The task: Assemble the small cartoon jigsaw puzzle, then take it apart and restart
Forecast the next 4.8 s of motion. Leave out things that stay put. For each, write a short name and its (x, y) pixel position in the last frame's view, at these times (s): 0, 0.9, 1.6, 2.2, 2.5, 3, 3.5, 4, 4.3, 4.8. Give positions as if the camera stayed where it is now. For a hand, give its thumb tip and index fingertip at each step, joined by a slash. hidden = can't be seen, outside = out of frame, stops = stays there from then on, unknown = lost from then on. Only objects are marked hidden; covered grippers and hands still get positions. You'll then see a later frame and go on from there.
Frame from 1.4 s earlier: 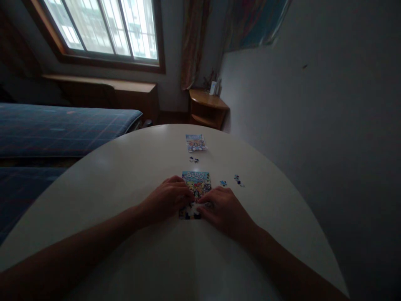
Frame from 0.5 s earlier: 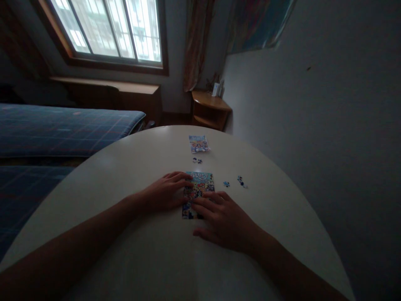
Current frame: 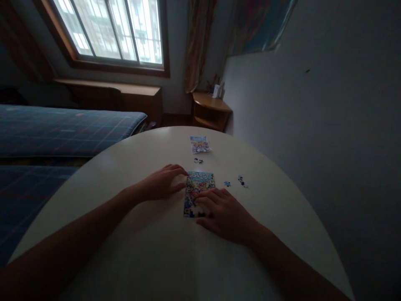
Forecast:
left hand: (184, 185)/(187, 177) (165, 195)/(164, 194) (188, 204)/(198, 186) (188, 206)/(198, 189) (188, 206)/(198, 189) (188, 198)/(197, 189) (188, 197)/(198, 189) stops
right hand: (196, 221)/(196, 205) (209, 205)/(207, 202) (197, 208)/(193, 203) (197, 204)/(197, 203) (197, 204)/(197, 204) (196, 204)/(195, 204) (194, 202)/(194, 201) (194, 200)/(196, 201) stops

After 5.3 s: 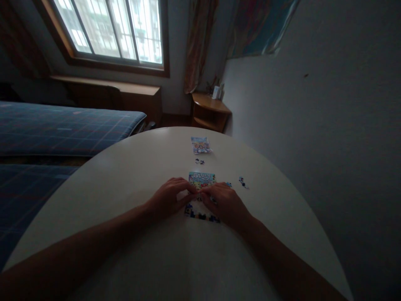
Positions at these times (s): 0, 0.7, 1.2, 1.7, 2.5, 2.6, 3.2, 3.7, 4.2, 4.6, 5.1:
dark blue patterned puzzle piece: (199, 192) (200, 196) (231, 194) (236, 199) stops
left hand: (194, 196)/(196, 194) (196, 199)/(196, 202) (191, 200)/(189, 201) (188, 205)/(191, 206) (187, 196)/(195, 189) stops
right hand: (202, 194)/(200, 194) (203, 196)/(199, 199) (233, 192)/(233, 194) (202, 223)/(197, 216) (195, 224)/(190, 211) (194, 226)/(190, 211) (195, 227)/(189, 210) (195, 229)/(189, 210) (191, 235)/(189, 210) (190, 236)/(189, 210) (190, 219)/(188, 208)

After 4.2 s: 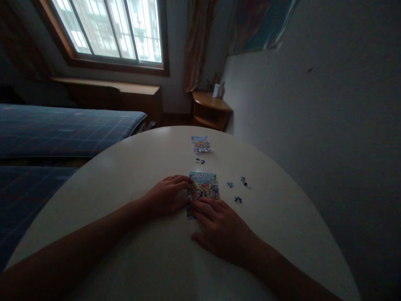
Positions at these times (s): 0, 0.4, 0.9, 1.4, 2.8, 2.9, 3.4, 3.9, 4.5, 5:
light blue puzzle piece: (230, 184) (230, 184) (230, 184) (230, 184) (230, 184) (230, 183) (229, 186) (214, 202) (206, 209) (203, 209)
left hand: (187, 199)/(194, 190) (187, 199)/(194, 191) (186, 199)/(194, 191) (187, 200)/(194, 190) (177, 193)/(179, 184) (172, 196)/(173, 187) (172, 197)/(171, 197) (184, 220)/(192, 214) (187, 222)/(196, 222) (191, 230)/(198, 225)
right hand: (192, 237)/(190, 211) (191, 238)/(189, 212) (191, 221)/(189, 210) (192, 215)/(190, 214) (230, 188)/(230, 182) (230, 187)/(230, 182) (229, 189)/(231, 187) (216, 205)/(214, 204) (209, 206)/(206, 207) (207, 208)/(204, 207)

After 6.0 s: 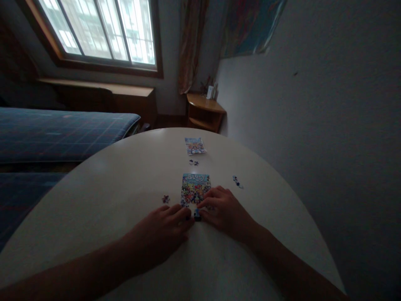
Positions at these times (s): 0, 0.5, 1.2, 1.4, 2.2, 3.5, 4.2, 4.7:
navy and white puzzle piece: (239, 184) (239, 184) (216, 191) (211, 197) (204, 211) (207, 210) (206, 210) hidden
left hand: (186, 233)/(192, 225) (186, 235)/(192, 227) (185, 231)/(193, 226) (186, 232)/(191, 229) (182, 234)/(192, 228) (180, 232)/(193, 229) (188, 166)/(188, 163) (186, 166)/(187, 164)
right hand: (201, 211)/(199, 209) (240, 187)/(240, 185) (217, 192)/(214, 190) (209, 195)/(209, 194) (203, 211)/(202, 210) (208, 210)/(205, 208) (207, 213)/(203, 211) (206, 212)/(203, 209)

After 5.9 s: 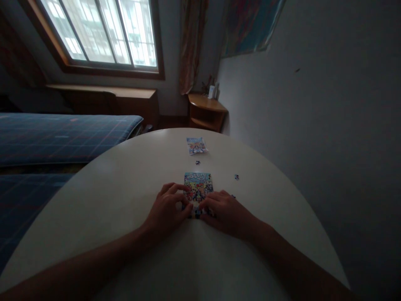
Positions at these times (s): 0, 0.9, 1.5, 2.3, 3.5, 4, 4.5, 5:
blue and white puzzle piece: (237, 176) (237, 176) (237, 176) (237, 176) (237, 176) (238, 185) (224, 183) (201, 199)
dark multicolored puzzle piece: (198, 163) (198, 163) (198, 163) (198, 164) (226, 185) stops
left hand: (188, 204)/(188, 209) (188, 207)/(189, 206) (190, 218)/(193, 214) (188, 221)/(194, 216) (174, 199)/(175, 197) (168, 198)/(167, 200) (167, 198)/(170, 200) (187, 218)/(193, 219)
right hand: (203, 216)/(200, 211) (201, 216)/(197, 215) (204, 191)/(202, 190) (199, 166)/(199, 165) (242, 173)/(239, 171) (240, 189)/(237, 185) (225, 187)/(224, 184) (205, 200)/(201, 200)

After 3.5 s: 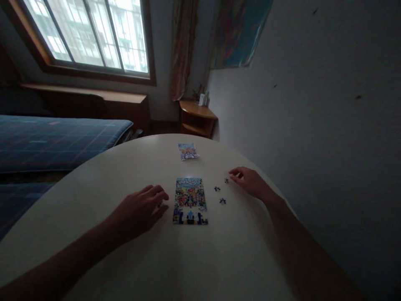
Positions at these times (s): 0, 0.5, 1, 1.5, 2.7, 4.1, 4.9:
blue and white puzzle piece: (226, 181) (227, 188) (214, 187) (193, 203) hidden hidden hidden
left hand: (165, 205)/(167, 203) (159, 204)/(159, 207) (159, 205)/(162, 206) (179, 223)/(185, 224) (173, 214)/(179, 200) (174, 219)/(186, 209) (167, 206)/(171, 204)
right hand: (231, 177)/(229, 175) (229, 193)/(226, 188) (215, 191)/(214, 188) (197, 204)/(193, 205) (192, 220)/(187, 199) (193, 223)/(188, 209) (219, 199)/(217, 193)

